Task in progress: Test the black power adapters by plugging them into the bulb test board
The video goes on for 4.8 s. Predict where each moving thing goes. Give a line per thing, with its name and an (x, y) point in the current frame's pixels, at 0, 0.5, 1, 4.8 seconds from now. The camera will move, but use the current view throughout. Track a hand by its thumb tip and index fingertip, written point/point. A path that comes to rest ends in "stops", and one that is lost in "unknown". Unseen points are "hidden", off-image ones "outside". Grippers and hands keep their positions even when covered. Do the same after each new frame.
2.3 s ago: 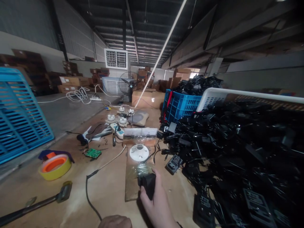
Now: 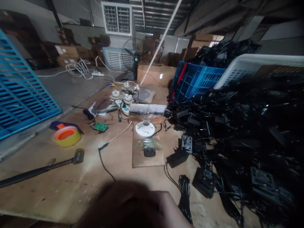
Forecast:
black power adapter with bundled cord: (177, 158) (175, 154) (168, 152) hidden
black power adapter with bundled cord: (204, 182) (204, 182) (204, 182) (238, 207)
left hand: (139, 204)/(144, 205) (136, 215)/(139, 212) (137, 180)/(134, 185) (133, 182)/(131, 187)
right hand: (145, 204)/(144, 198) (169, 157)/(183, 148) (165, 150)/(173, 142) (197, 155)/(193, 162)

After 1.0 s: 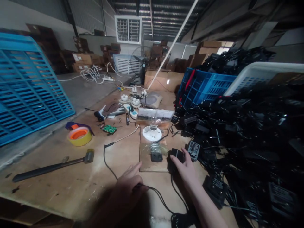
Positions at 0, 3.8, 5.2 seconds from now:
black power adapter with bundled cord: (215, 189) (256, 225) (208, 172)
left hand: (144, 185)/(141, 190) (140, 186)/(138, 192) (143, 199)/(141, 204)
right hand: (173, 156)/(181, 149) (207, 165)/(203, 171) (187, 194)/(185, 175)

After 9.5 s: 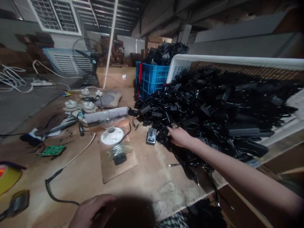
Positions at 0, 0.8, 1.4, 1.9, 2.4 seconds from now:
black power adapter with bundled cord: (164, 134) (157, 147) (155, 157) (157, 155) (154, 163)
left hand: (114, 204)/(115, 199) (108, 202)/(107, 208) (101, 202)/(101, 201) (115, 143)/(121, 144) (81, 194)/(89, 193)
right hand: (169, 135)/(165, 128) (145, 190)/(144, 194) unknown

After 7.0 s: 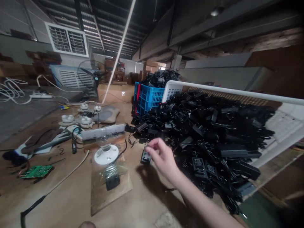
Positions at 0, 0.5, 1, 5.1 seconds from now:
black power adapter with bundled cord: hidden (162, 160) (158, 165) hidden
black power adapter with shiny label: (146, 156) (146, 156) (146, 156) (156, 163)

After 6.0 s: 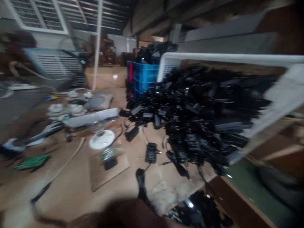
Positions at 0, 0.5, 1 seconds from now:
black power adapter with shiny label: (152, 153) (152, 153) (143, 164)

